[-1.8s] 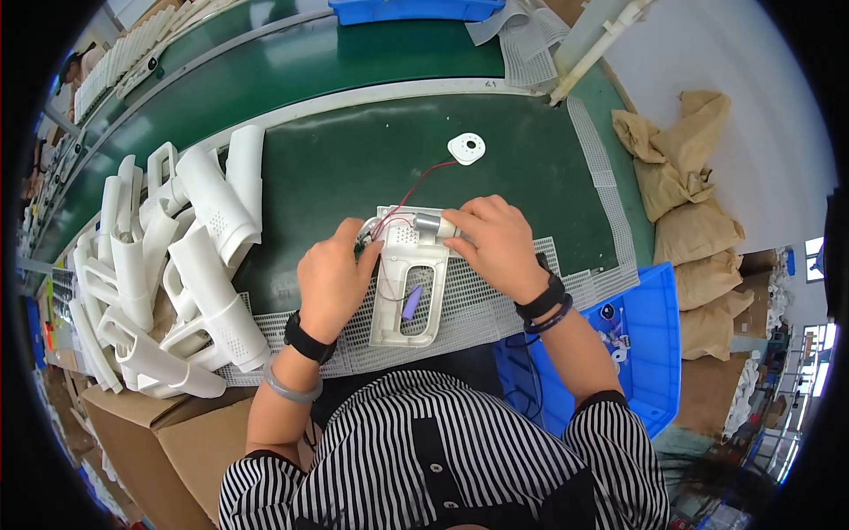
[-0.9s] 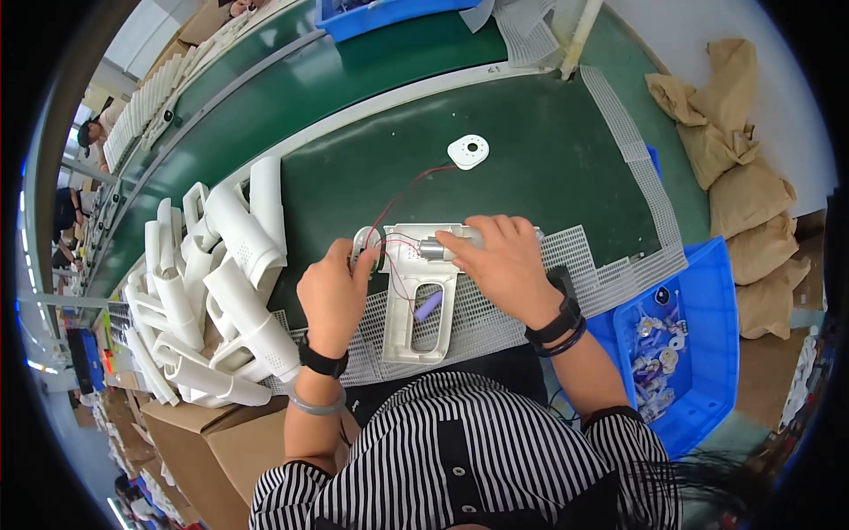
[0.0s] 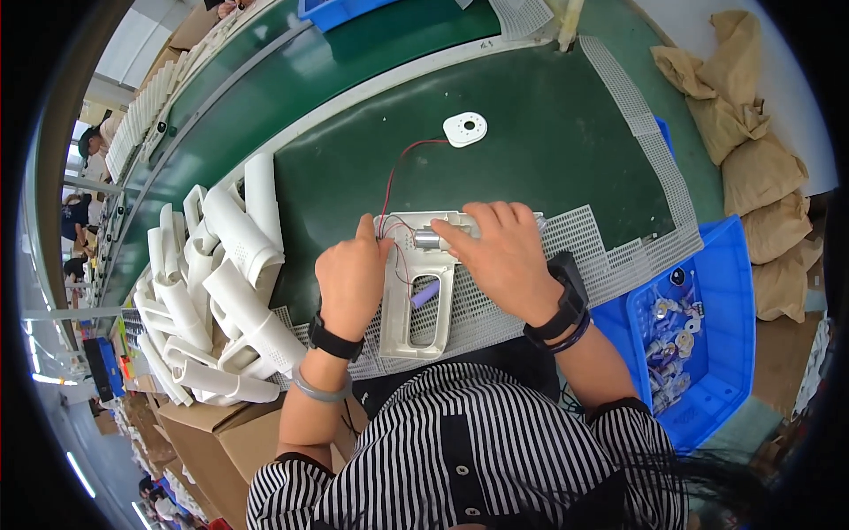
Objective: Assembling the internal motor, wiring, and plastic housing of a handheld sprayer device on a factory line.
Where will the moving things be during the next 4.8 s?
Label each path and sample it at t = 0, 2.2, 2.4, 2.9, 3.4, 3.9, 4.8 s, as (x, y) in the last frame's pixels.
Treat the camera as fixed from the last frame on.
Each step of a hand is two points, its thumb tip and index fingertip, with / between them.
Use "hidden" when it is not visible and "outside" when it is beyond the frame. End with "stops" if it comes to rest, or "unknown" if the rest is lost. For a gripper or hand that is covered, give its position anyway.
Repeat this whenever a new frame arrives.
white sprayer housing half: (419, 262) (428, 265) (427, 272) (430, 274) (437, 278) stops
purple battery: (424, 294) (375, 267) (382, 267) (393, 308) (397, 316) hidden hidden
left hand: (389, 243)/(369, 222) (399, 278)/(383, 239) (401, 278)/(389, 241) (405, 320)/(387, 283) (406, 318)/(395, 295) (431, 329)/(415, 295) (436, 371)/(423, 318)
right hand: (460, 251)/(442, 224) (417, 252)/(392, 228) (412, 266)/(380, 239) (417, 268)/(404, 262) (420, 279)/(411, 269) (421, 275)/(413, 268) (419, 272)/(412, 265)

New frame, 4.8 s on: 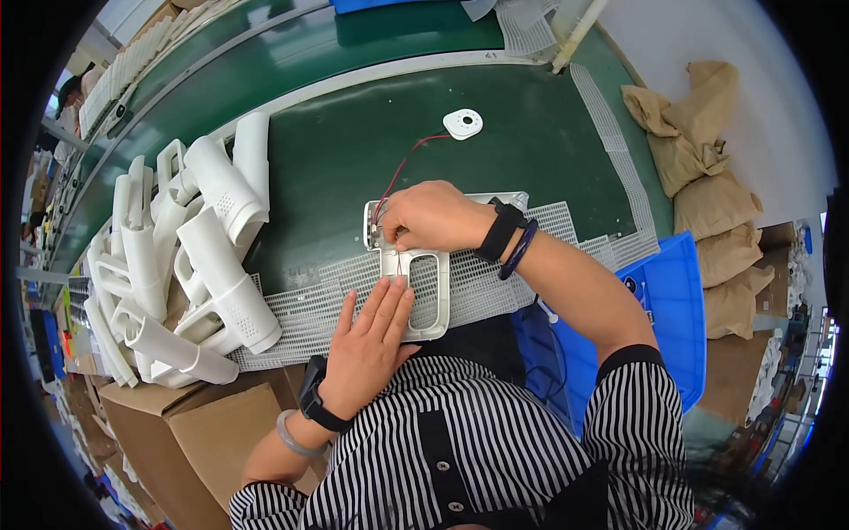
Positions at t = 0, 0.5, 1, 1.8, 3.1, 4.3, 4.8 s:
white sprayer housing half: (419, 257) (423, 257) (427, 241) stops
wired motor and pump assembly: hidden hidden (431, 217) (431, 217) (431, 217) (431, 217) (450, 214)
purple battery: hidden hidden (393, 283) (392, 314) stops
left hand: (414, 350)/(408, 292) (409, 354)/(406, 294) (397, 358)/(399, 296) (453, 144)/(442, 112) (530, 246)/(519, 223) (529, 268)/(528, 257) (557, 223)/(554, 218)
right hand: (404, 248)/(397, 240) (405, 246)/(396, 235) (528, 310)/(539, 294) (497, 300)/(510, 294) (484, 301)/(516, 281) (445, 336)/(463, 309) (453, 331)/(449, 290)

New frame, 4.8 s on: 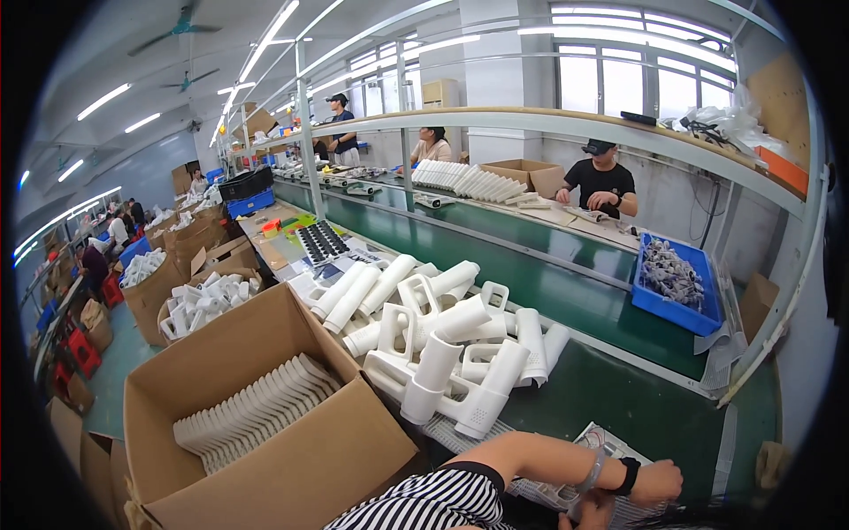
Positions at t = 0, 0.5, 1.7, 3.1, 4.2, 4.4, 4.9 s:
white sprayer housing half: (604, 453) (601, 471) (584, 458) (588, 448) stops
wired motor and pump assembly: (612, 459) (623, 462) hidden (593, 450) stops
left hand: (658, 499)/(659, 496) (646, 420)/(641, 416) (646, 479)/(646, 477) (641, 473)/(642, 467) stops
right hand: (564, 515)/(587, 490) (617, 500)/(654, 475) (641, 491)/(674, 467) (642, 486)/(659, 467) (642, 485)/(651, 468) (643, 482)/(651, 468) (640, 490)/(652, 469)

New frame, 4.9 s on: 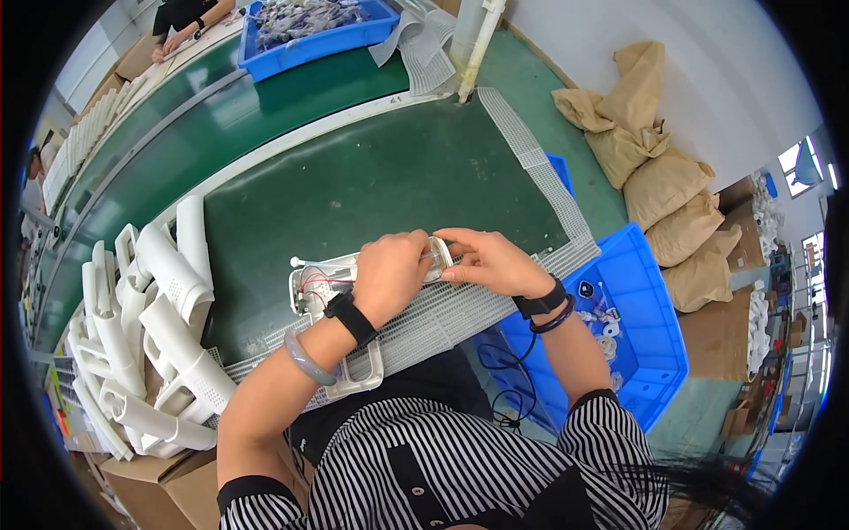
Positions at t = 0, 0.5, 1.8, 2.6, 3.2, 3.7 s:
white sprayer housing half: (332, 289) (333, 290) (332, 289) (333, 288) (331, 288) (381, 286)
wired motor and pump assembly: (344, 284) (343, 283) (342, 283) (342, 280) (342, 280) (379, 264)
left hand: (426, 259)/(418, 253) (424, 256)/(421, 250) (426, 258)/(422, 253) (426, 261)/(421, 257) (418, 268)/(420, 258) (368, 303)/(375, 274)
right hand: (446, 275)/(437, 234) (443, 271)/(438, 236) (446, 273)/(439, 243) (445, 276)/(441, 245) (441, 273)/(444, 246) (441, 280)/(434, 268)

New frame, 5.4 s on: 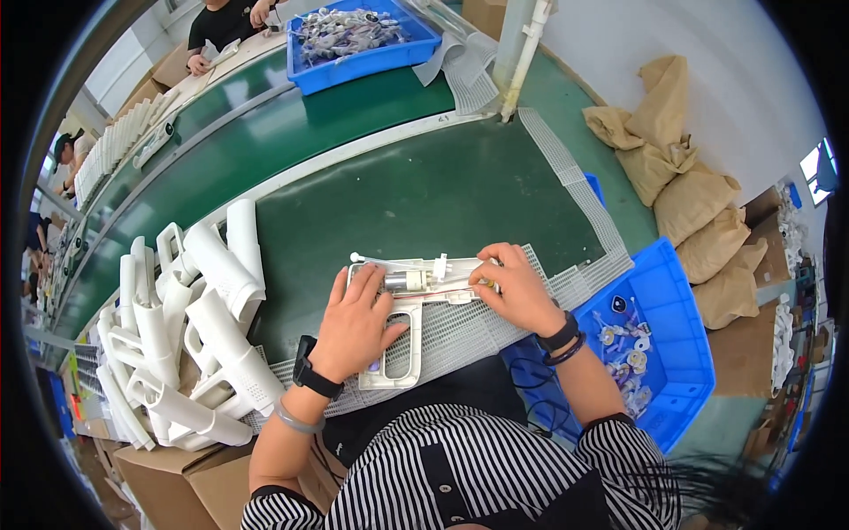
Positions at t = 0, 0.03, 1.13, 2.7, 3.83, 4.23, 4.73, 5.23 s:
white sprayer housing half: (409, 299) (407, 299) (431, 304) (457, 308) (340, 204) (242, 97) (264, 79) (207, 104)
wired motor and pump assembly: (407, 281) (406, 280) (447, 278) (478, 293) (361, 174) (254, 86) (269, 74) (199, 103)
purple battery: (375, 364) (375, 364) (375, 364) hidden (271, 250) hidden hidden hidden
white oval nozzle cap: hidden hidden hidden hidden hidden (288, 102) (263, 96) hidden
left hand: (400, 326)/(385, 299) (401, 326)/(385, 300) (417, 273)/(442, 261) (447, 303)/(451, 291) (305, 416)/(309, 410) (288, 338)/(299, 332) (282, 309)/(295, 312) (265, 331)/(280, 337)
right hand: (478, 289)/(477, 283) (478, 289)/(477, 283) (472, 287)/(471, 283) (471, 285)/(471, 280) (398, 163)/(401, 167) (280, 87)/(285, 88) (279, 83)/(279, 82) (219, 157)/(223, 158)

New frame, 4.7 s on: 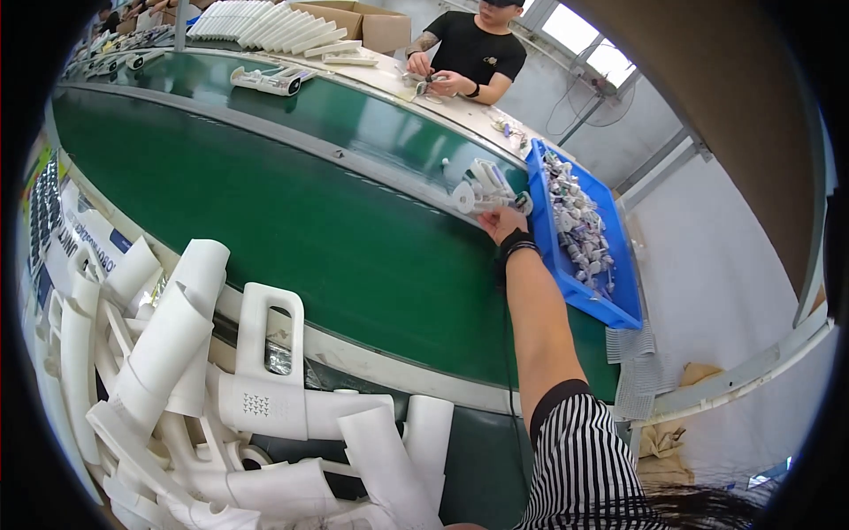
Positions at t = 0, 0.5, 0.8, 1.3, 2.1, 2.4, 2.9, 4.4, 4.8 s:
white sprayer housing half: (385, 470) (385, 470) (375, 486) (403, 485) outside outside outside outside outside
left hand: (366, 481)/(366, 480) (342, 501)/(346, 504) outside outside outside outside outside outside outside
right hand: (492, 207)/(491, 204) (428, 275)/(417, 267) (400, 504)/(388, 433) (401, 491)/(399, 446) outside/(538, 513) outside outside outside outside

